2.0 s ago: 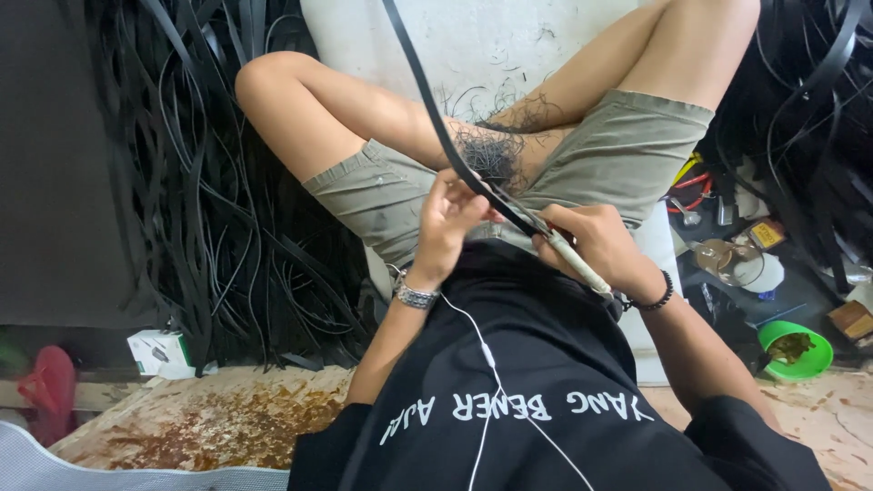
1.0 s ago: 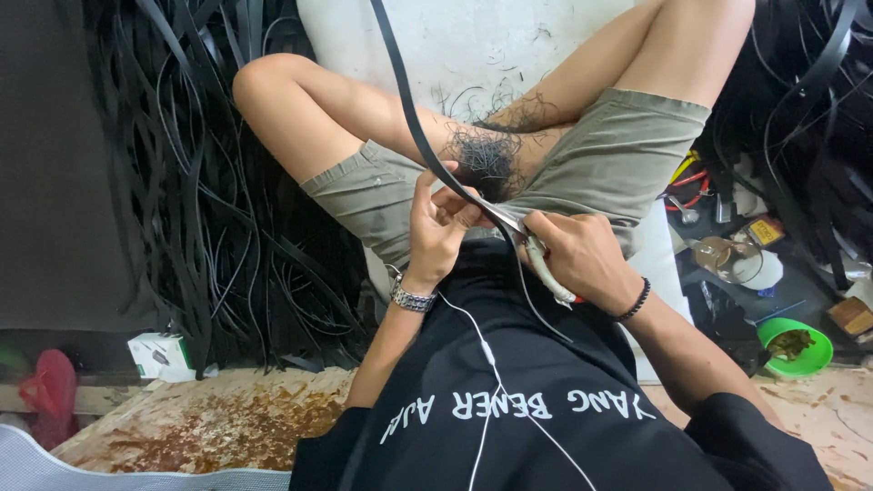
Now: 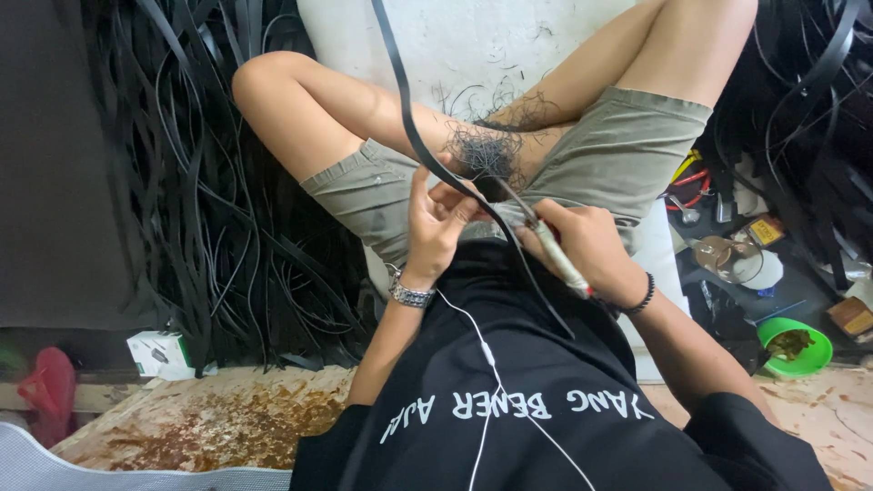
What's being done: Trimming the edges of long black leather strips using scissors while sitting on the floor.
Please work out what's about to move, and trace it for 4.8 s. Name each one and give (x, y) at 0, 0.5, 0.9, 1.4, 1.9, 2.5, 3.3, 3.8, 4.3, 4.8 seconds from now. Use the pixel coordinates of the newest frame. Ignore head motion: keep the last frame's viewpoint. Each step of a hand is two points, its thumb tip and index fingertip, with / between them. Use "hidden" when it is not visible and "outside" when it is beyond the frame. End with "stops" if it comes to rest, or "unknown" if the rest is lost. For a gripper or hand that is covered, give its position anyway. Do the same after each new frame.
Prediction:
long black leather strip: (436, 168) (452, 171) (456, 169) (435, 168) (430, 169) (447, 171) (450, 171) (449, 172) (461, 176) (467, 175)
scissors with white-wrapped handle: (542, 233) (566, 244) (548, 252) (551, 266) (558, 266) (532, 247) (531, 245) (531, 244) (536, 239) (545, 235)
left hand: (474, 200)/(443, 153) (488, 209)/(462, 159) (476, 199)/(469, 169) (466, 196)/(452, 167) (459, 192)/(441, 164) (481, 203)/(465, 171) (486, 209)/(468, 171) (489, 211)/(472, 173) (498, 217)/(480, 175) (474, 195)/(466, 157)
right hand: (524, 236)/(536, 227) (548, 249)/(554, 228) (530, 256)/(534, 243) (531, 268)/(546, 250) (540, 268)/(550, 252) (522, 246)/(533, 234) (531, 244)/(533, 233) (528, 241)/(536, 235) (532, 235)/(538, 229) (525, 237)/(528, 235)

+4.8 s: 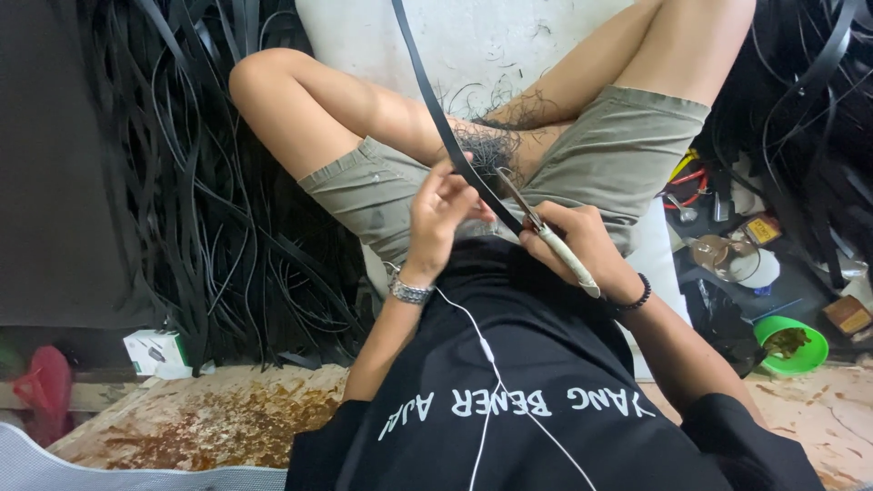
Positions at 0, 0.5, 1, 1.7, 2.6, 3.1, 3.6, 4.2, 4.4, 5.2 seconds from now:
long black leather strip: (467, 172) (446, 168) (451, 170) (456, 171) (470, 174) (470, 173) (458, 170) (458, 173) (461, 173) (467, 178)
left hand: (473, 192)/(465, 154) (456, 179)/(437, 148) (470, 191)/(449, 160) (479, 200)/(456, 164) (489, 208)/(464, 162) (467, 180)/(458, 152) (467, 182)/(445, 157) (480, 199)/(458, 164) (484, 205)/(462, 169) (463, 183)/(450, 155)
right hand: (524, 234)/(527, 232) (540, 239)/(549, 220) (524, 248)/(533, 226) (524, 239)/(537, 232) (527, 223)/(534, 229) (523, 241)/(528, 239) (531, 246)/(540, 229) (537, 237)/(531, 229) (538, 233)/(533, 228) (514, 241)/(525, 239)

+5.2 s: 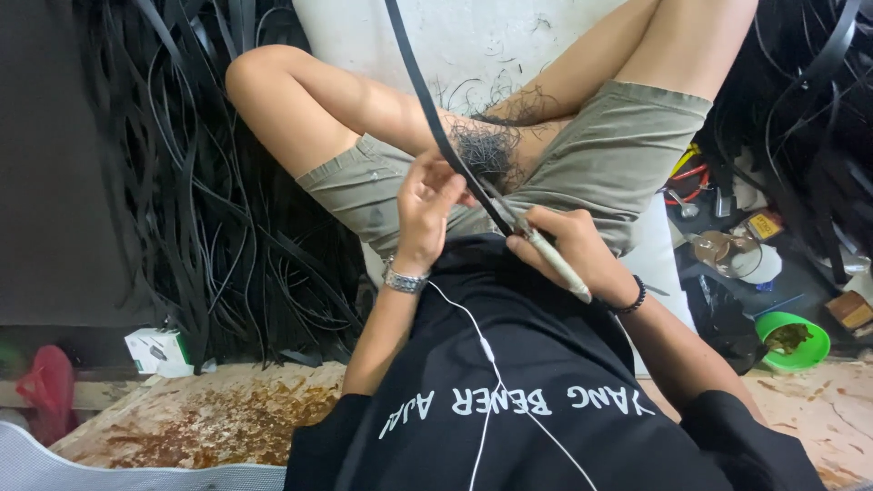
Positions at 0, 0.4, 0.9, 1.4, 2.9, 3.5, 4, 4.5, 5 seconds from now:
long black leather strip: (467, 175) (461, 168) (461, 168) (465, 170) (466, 169) (468, 173) (471, 174) (496, 182) (505, 188)
scissors with white-wrapped handle: (532, 236) (539, 240) (532, 233) (532, 230) (536, 235) (534, 233) (531, 228) (546, 225) (547, 232)
left hand: (462, 179)/(449, 151) (467, 177)/(448, 151) (479, 190)/(458, 157) (489, 201)/(467, 165) (481, 185)/(462, 158) (488, 195)/(469, 165) (494, 199)/(475, 170) (497, 200)/(486, 171) (475, 173)/(479, 180)
right hand: (514, 238)/(525, 236) (520, 243)/(538, 224) (526, 233)/(537, 227) (535, 227)/(536, 221) (525, 232)/(535, 221) (525, 231)/(538, 223) (525, 227)/(539, 224) (519, 225)/(534, 230) (521, 234)/(546, 223)

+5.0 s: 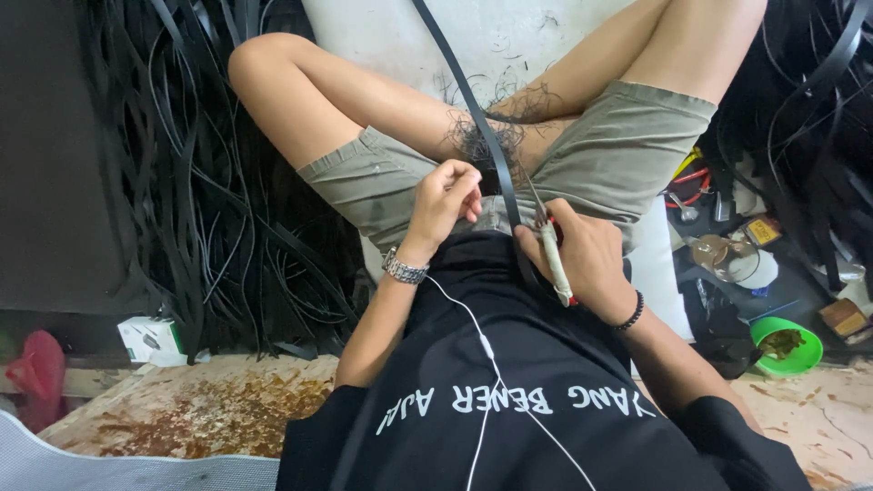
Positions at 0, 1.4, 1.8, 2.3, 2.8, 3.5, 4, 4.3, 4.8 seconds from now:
long black leather strip: (507, 188) (482, 189) (487, 197) (495, 206) (497, 206) (513, 209) (504, 213) (507, 219) (508, 223)
scissors with white-wrapped handle: (548, 233) (543, 240) (538, 241) (534, 238) (533, 236) (547, 241) (564, 254) (535, 238) (532, 239)
left hand: (478, 173)/(481, 179) (479, 187)/(464, 158) (481, 195)/(466, 164) (490, 204)/(476, 172) (495, 208)/(483, 175) (493, 197)/(482, 155) (457, 167)/(429, 126) (473, 183)/(445, 141) (477, 193)/(453, 153)
right hand: (522, 234)/(547, 224) (530, 245)/(540, 229) (533, 238)/(542, 235) (533, 233)/(542, 231) (538, 227)/(538, 231) (527, 246)/(539, 239) (546, 256)/(554, 240) (531, 235)/(539, 230) (538, 227)/(536, 233)

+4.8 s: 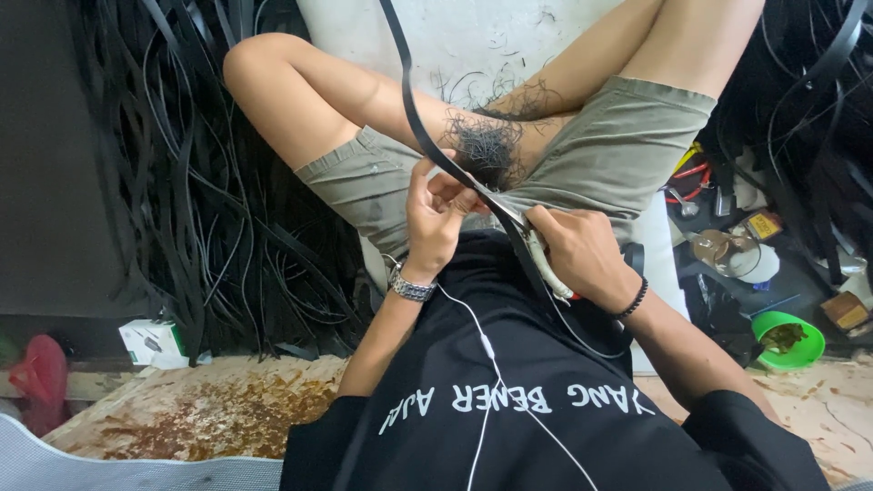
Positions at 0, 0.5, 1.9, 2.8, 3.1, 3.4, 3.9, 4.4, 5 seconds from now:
long black leather strip: (506, 221) (509, 226) (515, 236) (513, 239) (515, 242) (515, 243) (507, 221) (502, 229) (507, 233)
scissors with white-wrapped handle: (531, 236) (528, 236) (568, 228) (527, 233) (524, 229) (524, 229) (533, 232) (548, 239) (527, 233)
left hand: (474, 191)/(450, 151) (483, 199)/(462, 158) (448, 170)/(423, 130) (473, 191)/(454, 154) (489, 200)/(470, 160) (486, 200)/(469, 161) (461, 173)/(453, 142) (443, 159)/(414, 120) (471, 184)/(445, 147)
right hand: (537, 224)/(534, 230) (538, 225)/(533, 230) (536, 226)/(545, 217) (536, 225)/(533, 230) (534, 217)/(532, 225) (533, 222)/(534, 228) (514, 232)/(527, 231) (530, 241)/(538, 226) (530, 225)/(531, 230)

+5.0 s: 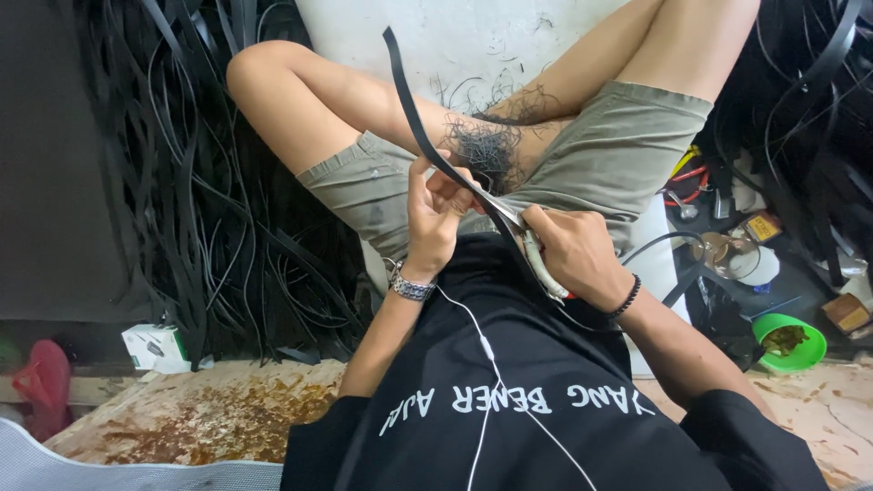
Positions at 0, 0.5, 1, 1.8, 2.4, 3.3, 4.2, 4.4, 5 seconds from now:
long black leather strip: (507, 236) (512, 246) (514, 249) (508, 251) (512, 255) (517, 265) (512, 269) (517, 274) (519, 274)
left hand: (472, 187)/(446, 150) (482, 199)/(461, 159) (490, 207)/(470, 167) (455, 181)/(433, 149) (472, 192)/(451, 157) (467, 195)/(464, 149) (445, 182)/(426, 150) (455, 188)/(439, 154) (471, 195)/(458, 160)

